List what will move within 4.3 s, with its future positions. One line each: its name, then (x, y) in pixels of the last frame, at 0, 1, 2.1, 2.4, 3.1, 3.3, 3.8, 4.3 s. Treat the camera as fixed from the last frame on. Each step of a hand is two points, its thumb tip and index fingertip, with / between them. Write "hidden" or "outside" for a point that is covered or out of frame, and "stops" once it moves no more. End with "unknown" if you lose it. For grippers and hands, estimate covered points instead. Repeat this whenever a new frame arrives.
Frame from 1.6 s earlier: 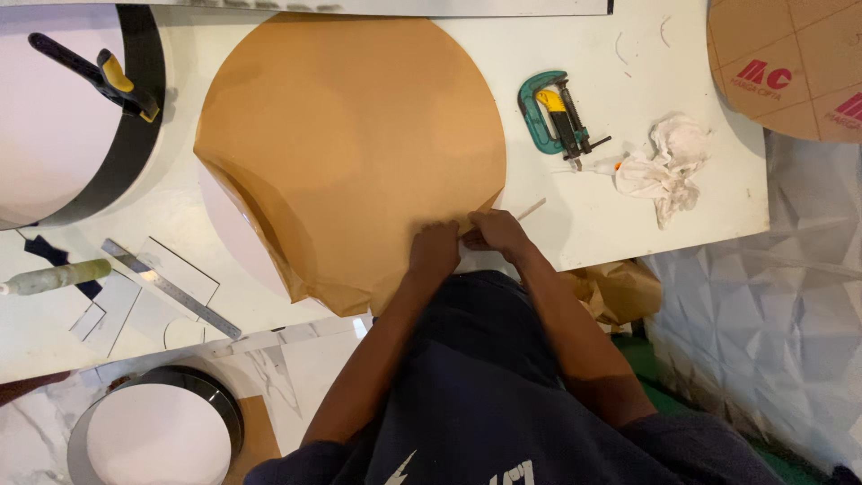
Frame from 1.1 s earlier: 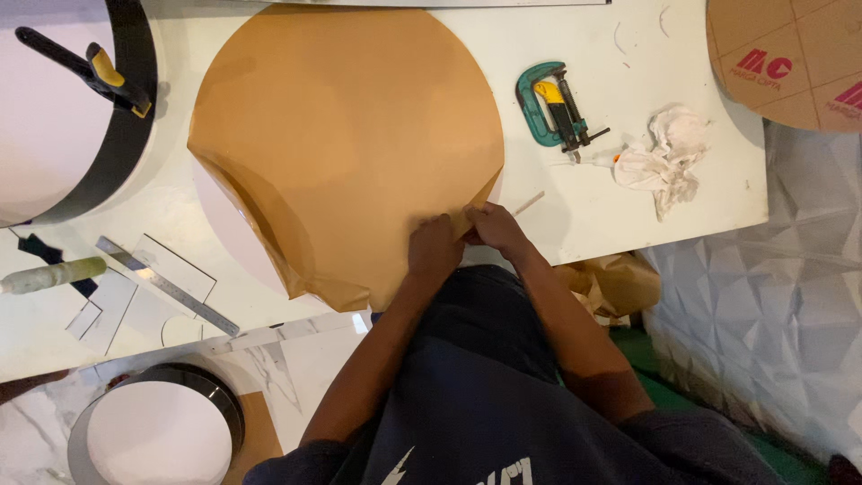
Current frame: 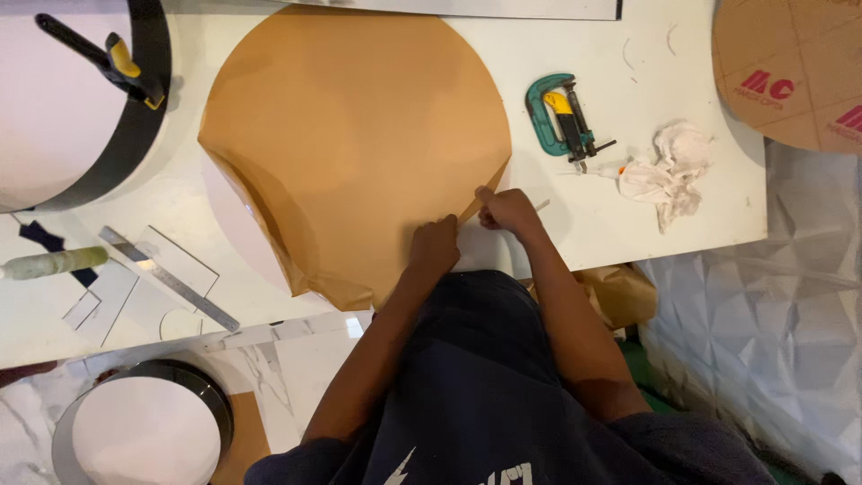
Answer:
left hand: (453, 240)/(452, 236) (433, 239)/(432, 242) (464, 238)/(456, 227) (453, 239)/(450, 227) (442, 251)/(444, 239) (445, 249)/(445, 239) (448, 259)/(448, 250) (451, 259)/(448, 254)
right hand: (477, 192)/(479, 214) (486, 195)/(483, 199) (483, 206)/(485, 214) (482, 202)/(484, 221) (478, 201)/(475, 207) (481, 201)/(478, 208) (485, 222)/(482, 230) (488, 210)/(489, 217)

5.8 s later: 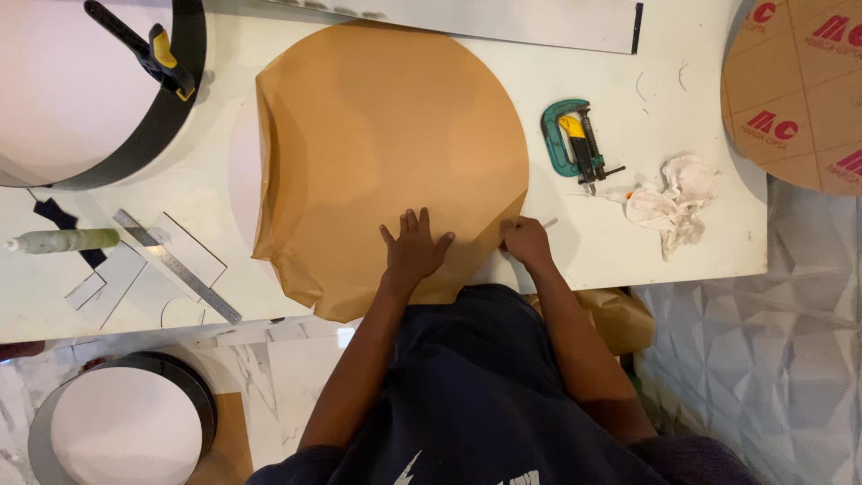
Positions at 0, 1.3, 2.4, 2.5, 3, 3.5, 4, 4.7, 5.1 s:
left hand: (451, 233)/(423, 211) (449, 270)/(452, 263) (476, 278)/(457, 251) (481, 275)/(462, 246) (459, 262)/(462, 260) (456, 260)/(459, 255) (453, 265)/(458, 253) (446, 275)/(445, 264) (482, 262)/(475, 248)
right hand: (502, 223)/(500, 240) (492, 234)/(495, 251) (485, 242)/(487, 248) (482, 243)/(490, 245) (489, 228)/(493, 245) (486, 226)/(488, 239) (501, 211)/(503, 229) (483, 253)/(487, 267) (489, 243)/(489, 259)

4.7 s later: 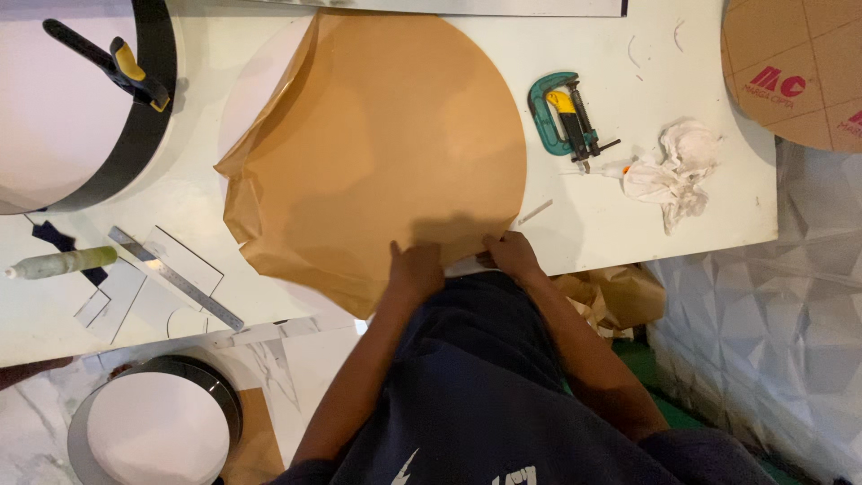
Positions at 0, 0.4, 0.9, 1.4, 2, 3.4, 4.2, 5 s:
left hand: (439, 266)/(438, 255) (474, 251)/(466, 236) (468, 252)/(467, 236) (461, 254)/(466, 242) (469, 252)/(466, 234) (499, 269)/(459, 236) (466, 246)/(470, 233) (447, 264)/(450, 259)
right hand: (474, 241)/(480, 255) (480, 230)/(482, 246) (486, 226)/(490, 252) (488, 218)/(488, 230) (488, 216)/(486, 228) (486, 216)/(487, 222) (486, 205)/(488, 220) (488, 228)/(482, 240)

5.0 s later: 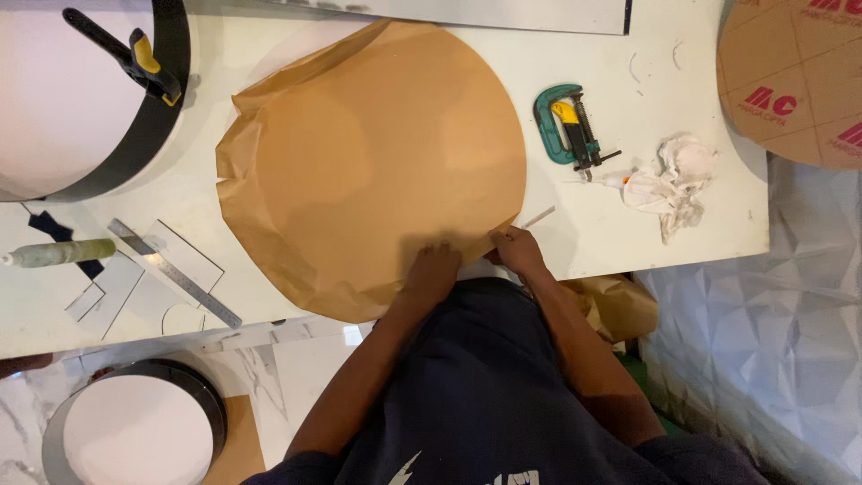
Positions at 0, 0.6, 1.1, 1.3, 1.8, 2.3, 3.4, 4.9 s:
round white acrylic disc with brown backing paper: (373, 167) (368, 167) (360, 173) (364, 169) (362, 168) (356, 170) (358, 173) (367, 167)
left hand: (449, 267)/(453, 262) (482, 258)/(472, 240) (447, 265)/(448, 267) (460, 264)/(453, 265) (475, 252)/(470, 241) (451, 269)/(452, 264) (456, 262)/(459, 251) (455, 268)/(456, 272)

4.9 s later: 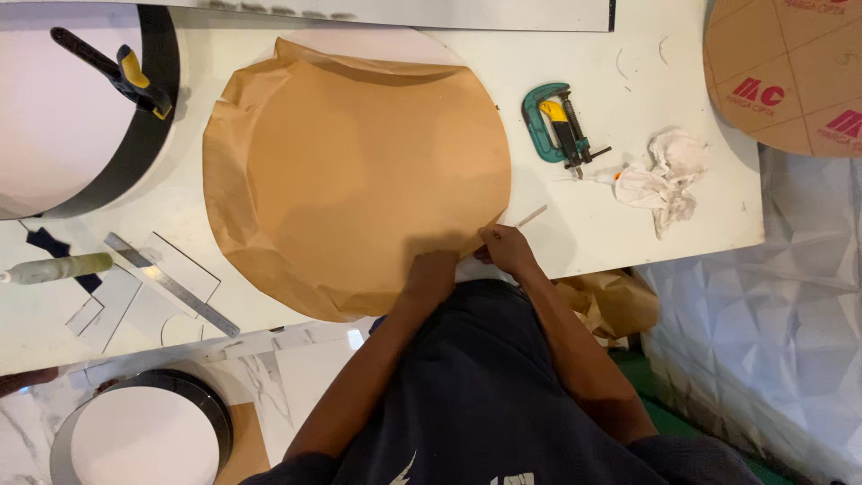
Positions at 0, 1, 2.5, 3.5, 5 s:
left hand: (451, 269)/(451, 273) (448, 271)/(450, 277) (452, 256)/(454, 260) (434, 277)/(439, 269) (449, 260)/(449, 253)
right hand: (479, 233)/(477, 253) (491, 225)/(496, 240) (485, 224)/(485, 248) (490, 216)/(485, 221) (513, 208)/(508, 204)

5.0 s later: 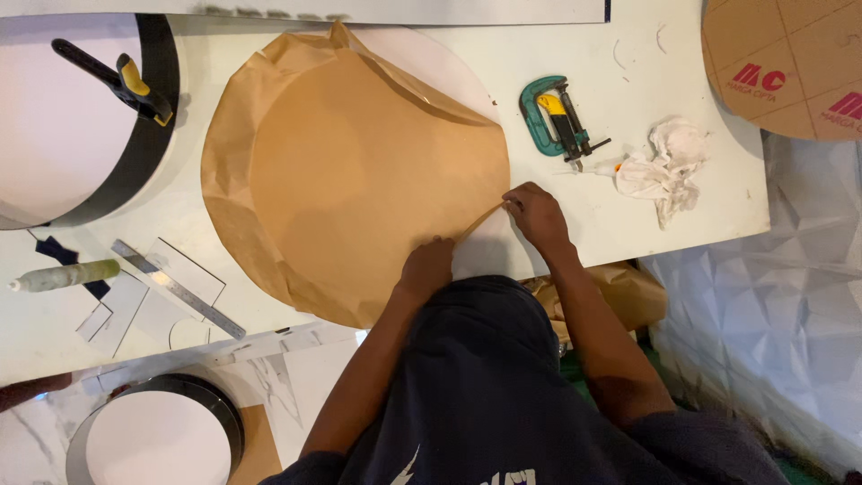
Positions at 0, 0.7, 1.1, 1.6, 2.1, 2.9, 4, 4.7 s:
right hand: (511, 203)/(506, 199) (505, 164)/(512, 158) (507, 159)/(508, 158) (506, 159)/(505, 162) (497, 159)/(502, 157) (487, 165)/(502, 169) (480, 170)/(491, 173) (471, 182)/(490, 172)

